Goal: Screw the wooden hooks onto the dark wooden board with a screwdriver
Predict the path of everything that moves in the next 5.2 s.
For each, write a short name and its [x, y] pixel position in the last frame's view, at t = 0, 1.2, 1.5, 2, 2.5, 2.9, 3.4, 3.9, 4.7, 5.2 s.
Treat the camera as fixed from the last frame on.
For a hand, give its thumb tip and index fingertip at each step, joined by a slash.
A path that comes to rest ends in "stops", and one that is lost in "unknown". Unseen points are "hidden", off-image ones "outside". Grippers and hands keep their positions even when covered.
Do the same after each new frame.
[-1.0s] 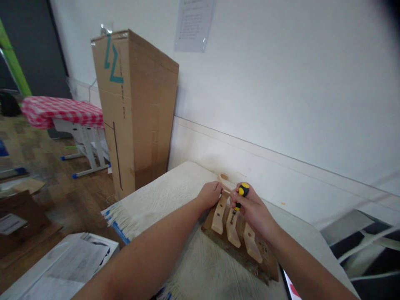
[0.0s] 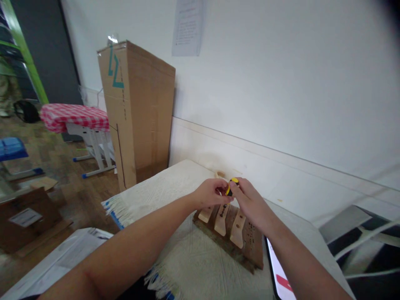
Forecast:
yellow and black screwdriver: [230, 190] [234, 199] [234, 195] [231, 194] [233, 196] [231, 195] [235, 196] stops
left hand: [234, 200]/[230, 196] [233, 205]/[232, 202] [237, 208]/[233, 204] [236, 201]/[235, 199] [236, 204]/[235, 203] [237, 207]/[237, 207] [237, 207]/[235, 204] [238, 210]/[235, 207] [237, 213]/[234, 213] [234, 206]/[234, 204]
right hand: [231, 182]/[227, 182] [235, 192]/[229, 182] [236, 188]/[234, 186] [233, 190]/[231, 182] [236, 192]/[227, 179] [234, 190]/[228, 181] [237, 189]/[236, 189] [236, 189]/[239, 194] [236, 189]/[237, 190] [237, 191]/[235, 186]

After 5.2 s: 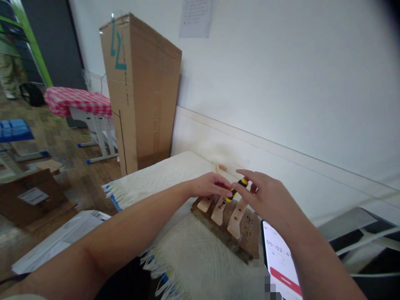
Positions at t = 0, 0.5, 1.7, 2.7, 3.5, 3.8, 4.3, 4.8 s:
yellow and black screwdriver: [236, 190] [236, 194] [233, 191] [237, 197] [228, 173] [228, 173] [232, 178] [232, 185]
left hand: [233, 198]/[234, 196] [234, 202]/[235, 199] [233, 199]/[232, 201] [234, 207]/[234, 204] [229, 179]/[231, 182] [230, 180]/[231, 182] [233, 191]/[234, 189] [234, 195]/[233, 193]
right hand: [238, 183]/[236, 178] [240, 187]/[244, 195] [236, 184]/[236, 182] [234, 185]/[246, 200] [242, 197]/[240, 201] [240, 196]/[238, 195] [237, 182]/[230, 165] [235, 183]/[227, 175]

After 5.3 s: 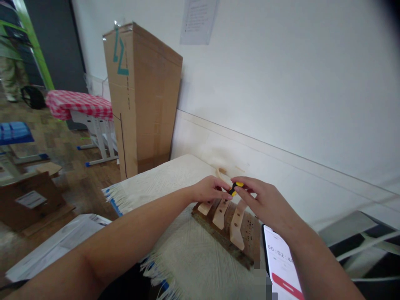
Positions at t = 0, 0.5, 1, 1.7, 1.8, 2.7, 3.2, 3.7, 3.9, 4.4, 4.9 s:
right hand: [237, 187]/[229, 181] [237, 189]/[229, 183] [238, 189]/[228, 183] [238, 193]/[224, 187] [237, 193]/[224, 187] [237, 193]/[224, 187] [234, 192]/[230, 192] [238, 191]/[232, 185] [234, 190]/[241, 196] [236, 188]/[249, 198] [236, 188]/[249, 202]

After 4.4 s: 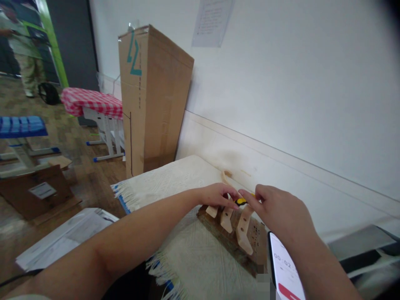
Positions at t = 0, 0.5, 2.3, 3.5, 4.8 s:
yellow and black screwdriver: [243, 200] [245, 201] [242, 193] [252, 201] [281, 209]
left hand: [240, 211]/[243, 206] [239, 209]/[241, 204] [239, 206]/[239, 207] [207, 187]/[202, 184] [251, 212]/[251, 217]

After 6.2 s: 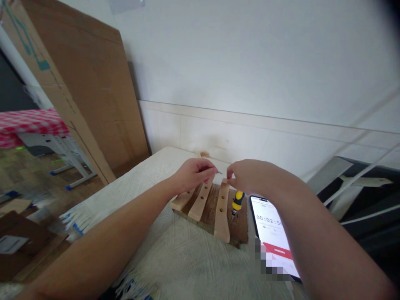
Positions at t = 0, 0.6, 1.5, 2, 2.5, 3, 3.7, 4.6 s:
yellow and black screwdriver: [238, 202] [238, 202] [238, 202] [238, 202] [232, 181] [232, 176] [227, 175] [228, 174]
small metal screw: [219, 172] [223, 184] hidden hidden hidden hidden hidden [221, 192]
left hand: [217, 171]/[216, 178] [219, 189]/[222, 190] [221, 193]/[226, 195] [221, 195]/[225, 199] [220, 195]/[219, 201] [220, 195]/[227, 198] [220, 196]/[222, 201] [219, 195]/[219, 199]
right hand: [230, 182]/[233, 182] [229, 181]/[232, 181] [230, 180]/[231, 181] [229, 181]/[230, 180] [228, 171]/[235, 170] [232, 174]/[230, 174] [226, 174]/[226, 176] [229, 173]/[228, 175]

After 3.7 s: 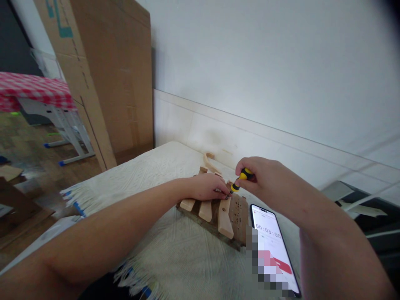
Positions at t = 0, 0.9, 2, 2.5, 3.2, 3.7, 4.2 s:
yellow and black screwdriver: [240, 180] [242, 179] [243, 181] [236, 172] [243, 179] [244, 180] [240, 181]
left hand: [226, 198]/[227, 204] [225, 198]/[224, 201] [224, 197]/[225, 200] [225, 197]/[225, 200] [227, 207]/[225, 200] stops
right hand: [241, 179]/[239, 181] [243, 178]/[241, 180] [237, 177]/[243, 184] [238, 166]/[232, 164] [253, 167]/[249, 173] [255, 172]/[247, 177] [244, 168]/[239, 173]

